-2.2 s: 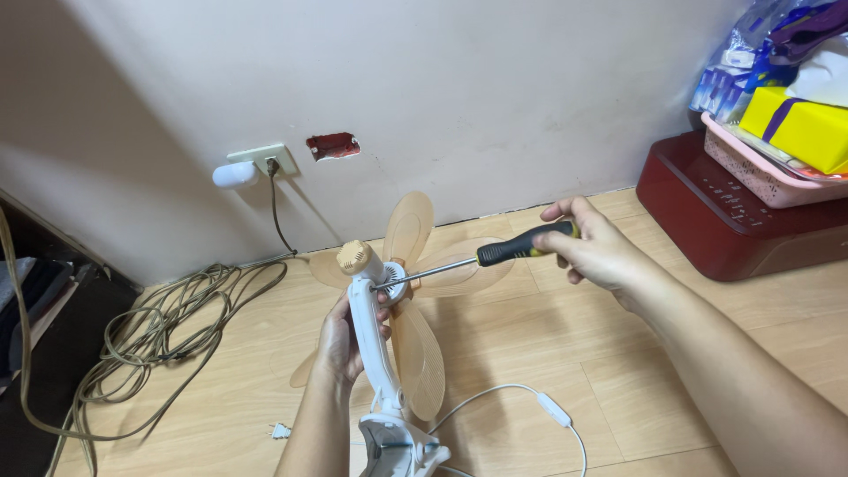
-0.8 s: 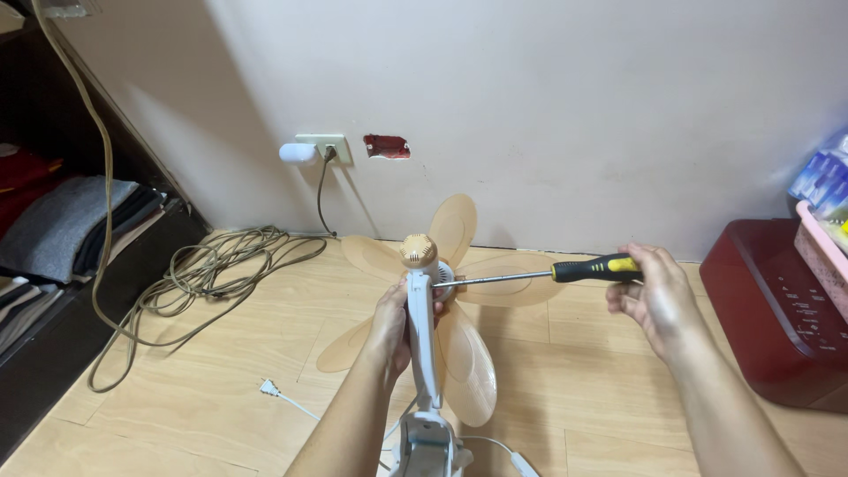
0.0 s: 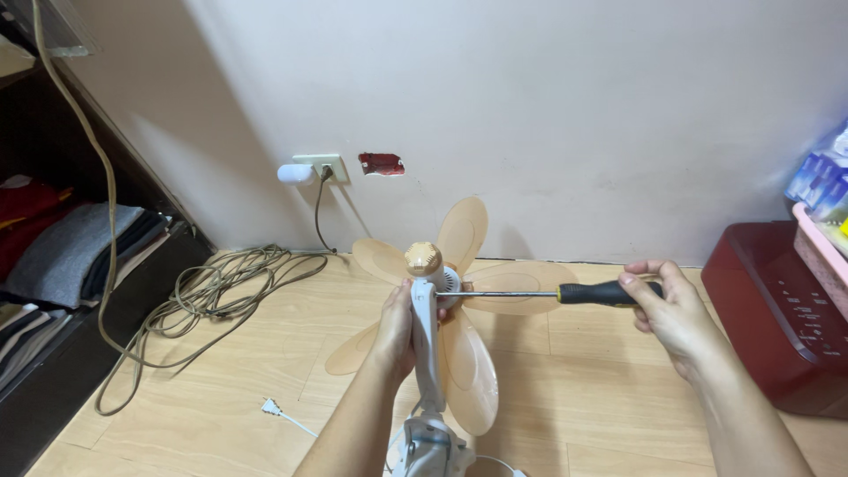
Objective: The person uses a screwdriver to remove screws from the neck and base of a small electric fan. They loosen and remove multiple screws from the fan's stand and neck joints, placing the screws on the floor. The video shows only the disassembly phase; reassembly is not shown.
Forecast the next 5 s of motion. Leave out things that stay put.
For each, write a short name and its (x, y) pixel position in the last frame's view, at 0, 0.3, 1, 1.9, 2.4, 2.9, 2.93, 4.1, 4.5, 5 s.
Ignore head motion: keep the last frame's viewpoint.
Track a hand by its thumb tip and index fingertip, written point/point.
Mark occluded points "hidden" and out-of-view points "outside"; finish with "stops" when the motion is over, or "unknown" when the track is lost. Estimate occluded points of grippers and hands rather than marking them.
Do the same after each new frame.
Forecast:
small white fan with peach blades: (429, 326) (435, 324) (443, 330) (447, 341) (445, 342) (455, 353) (455, 353) (452, 360) (436, 361) (455, 356)
black and yellow screwdriver: (559, 293) (566, 283) (574, 292) (579, 309) (578, 322) (588, 283) (585, 282) (580, 415) (545, 402) (545, 402)
left hand: (406, 280)/(429, 287) (428, 283)/(427, 285) (429, 294)/(432, 295) (436, 303)/(433, 305) (441, 306)/(432, 303) (437, 306)/(445, 319) (435, 307)/(446, 319) (415, 324)/(436, 329) (401, 324)/(419, 329) (436, 310)/(443, 321)
right hand: (621, 276)/(625, 274) (644, 257)/(632, 266) (645, 260)/(645, 289) (648, 275)/(636, 299) (636, 300)/(628, 315) (636, 262)/(645, 249) (630, 260)/(639, 245) (535, 440)/(517, 421) (509, 376)/(513, 375) (458, 331)/(461, 322)

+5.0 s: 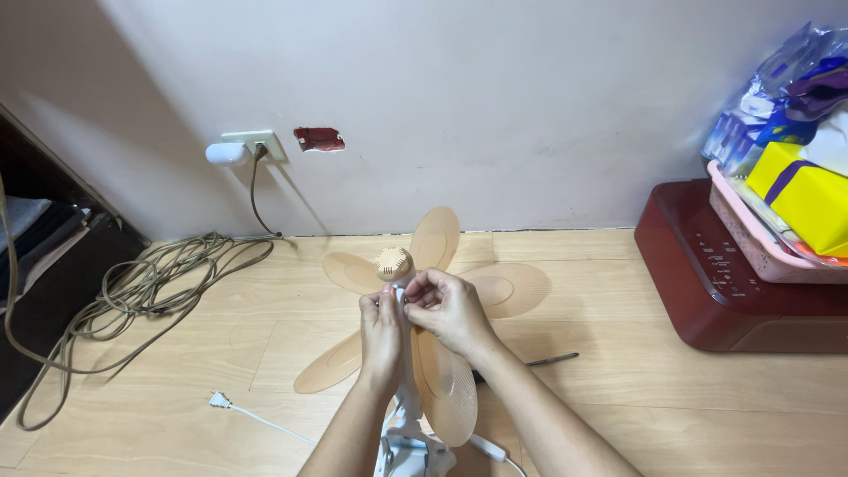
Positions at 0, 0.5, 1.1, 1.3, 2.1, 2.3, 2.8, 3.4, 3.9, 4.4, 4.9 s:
small white fan with peach blades: (408, 330) (411, 335) (414, 338) (414, 338) (416, 358) (419, 358) (409, 361) (413, 376) (394, 358) stops
black and yellow screwdriver: (488, 374) (488, 374) (488, 374) (488, 374) (488, 374) (488, 374) (488, 374) (488, 374) (488, 374) (488, 374) (506, 344)
small metal nut: hidden hidden hidden hidden hidden hidden hidden hidden (539, 279) (592, 365) (592, 365)
left hand: (385, 286)/(395, 296) (390, 292)/(401, 299) (396, 295)/(404, 309) (400, 295)/(405, 308) (397, 328)/(417, 327) (398, 327)/(415, 326) (372, 319)/(392, 332) (371, 336)/(398, 332) (385, 330)/(374, 320) (402, 328)/(380, 320) (381, 327)/(383, 323)
right hand: (406, 305)/(409, 296) (405, 308)/(412, 301) (416, 308)/(422, 312) (422, 310)/(428, 321) (425, 341)/(428, 337) (426, 341)/(428, 333) (474, 294)/(479, 298) (383, 339)/(377, 326) (534, 283)/(537, 278) (576, 361)/(594, 338) (496, 349)/(482, 338)

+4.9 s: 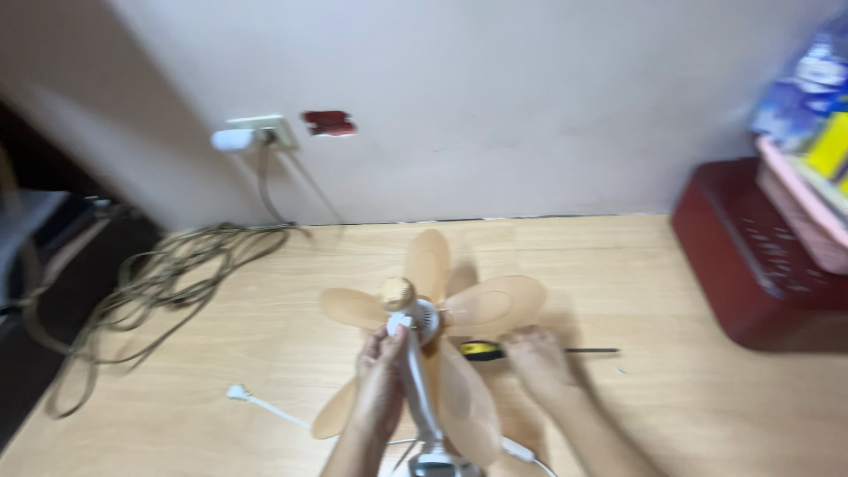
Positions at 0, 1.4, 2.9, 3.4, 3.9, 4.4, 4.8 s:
small white fan with peach blades: (415, 354) (424, 335) (401, 344) stops
black and yellow screwdriver: (530, 350) (546, 258) (525, 282) (526, 285) (530, 300) (528, 310) (530, 309)
metal screw: hidden (417, 297) (399, 309) stops
left hand: (398, 326)/(400, 321) (397, 296)/(408, 296) (378, 307)/(388, 306) stops
right hand: (517, 351)/(502, 339) (556, 240)/(569, 239) (599, 249)/(589, 246) (599, 260)/(585, 255) (574, 273)/(578, 274) (562, 314)/(577, 297) (553, 323)/(565, 295)

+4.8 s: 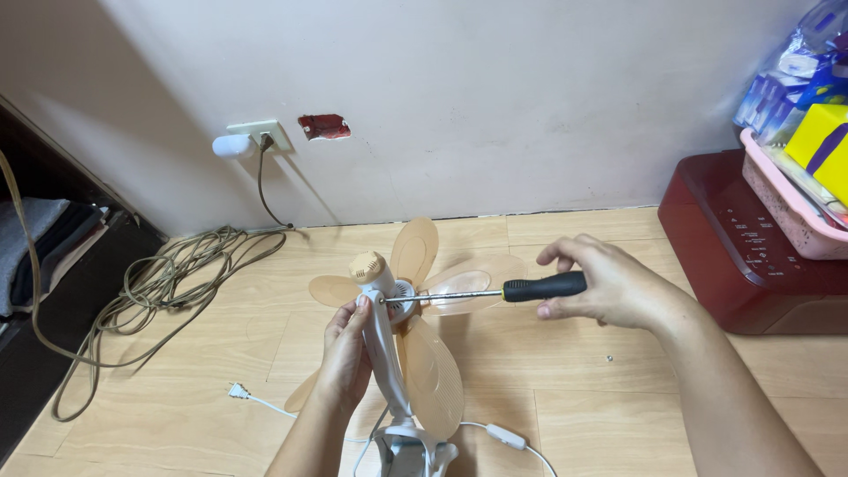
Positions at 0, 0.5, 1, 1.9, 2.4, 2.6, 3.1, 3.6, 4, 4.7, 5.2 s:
small white fan with peach blades: (384, 337) (387, 338) (386, 340) (432, 342) (433, 342) (433, 346) (430, 344) (430, 345) (430, 350) stops
black and yellow screwdriver: (505, 291) (510, 298) (517, 296) (458, 271) (469, 277) (465, 276) (454, 286) (465, 284) (457, 299) stops
left hand: (364, 299)/(374, 300) (366, 297)/(374, 299) (369, 299)/(376, 300) (423, 303)/(431, 308) (429, 303)/(433, 308) (428, 306)/(434, 312) (422, 306)/(432, 312) (424, 307)/(434, 315) stops
right hand: (533, 306)/(544, 280) (528, 305)/(548, 286) (548, 322)/(549, 303) (443, 310)/(448, 311) (448, 305)/(451, 319) (445, 310)/(450, 320) (441, 315)/(445, 323) (446, 312)/(449, 328) (444, 327)/(453, 335) (438, 319)/(445, 335) (436, 319)/(445, 336)

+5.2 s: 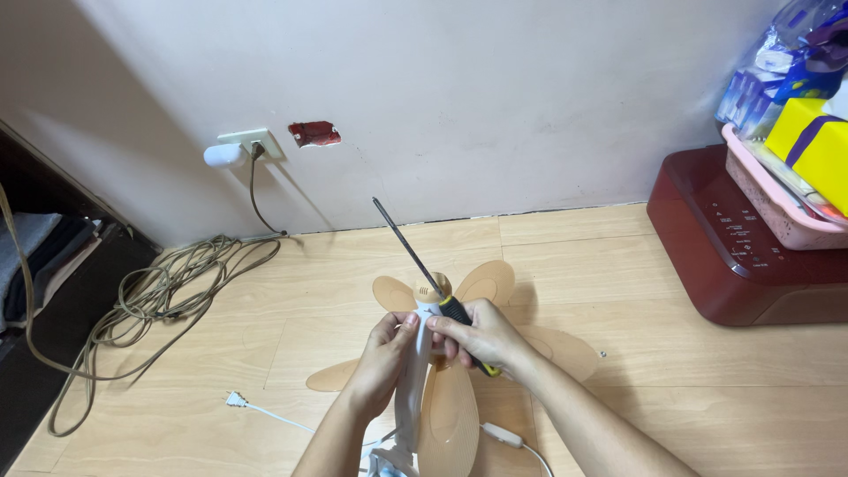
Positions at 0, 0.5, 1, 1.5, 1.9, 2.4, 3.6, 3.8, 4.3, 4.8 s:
small white fan with peach blades: (419, 354) (422, 347) (420, 346) (421, 350) (423, 346) (423, 349) (429, 365) stops
black and yellow screwdriver: (445, 299) (448, 298) (442, 304) (435, 325) (453, 291) (455, 294) (444, 314) (458, 323) (453, 311) (429, 323)
left hand: (412, 313)/(422, 323) (415, 309)/(427, 317) (415, 307)/(425, 315) (418, 309)/(427, 318) (418, 309)/(428, 317) (421, 312)/(430, 320) (420, 334)/(427, 338) (421, 339)/(425, 339) (414, 336)/(419, 336) (419, 339)/(426, 342)
right hand: (427, 322)/(437, 339) (433, 328)/(446, 336) (435, 327)/(441, 318) (437, 340)/(441, 326) (434, 318)/(439, 328) (437, 317)/(442, 334) (438, 350)/(439, 334) (441, 344)/(445, 354) (435, 346)/(442, 336) (438, 348)/(440, 330)

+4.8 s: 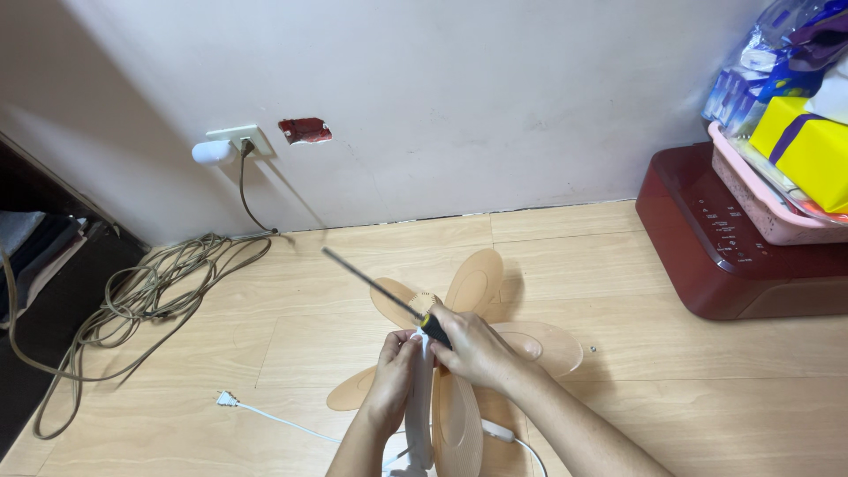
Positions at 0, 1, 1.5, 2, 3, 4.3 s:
black and yellow screwdriver: (425, 321) (453, 317) (424, 331) (433, 324) (430, 343) (446, 316)
right hand: (435, 346)/(436, 328) (435, 344)/(443, 353) (439, 353)/(436, 339) (433, 351)/(429, 336) (434, 360)/(433, 335) (427, 347)/(435, 331)

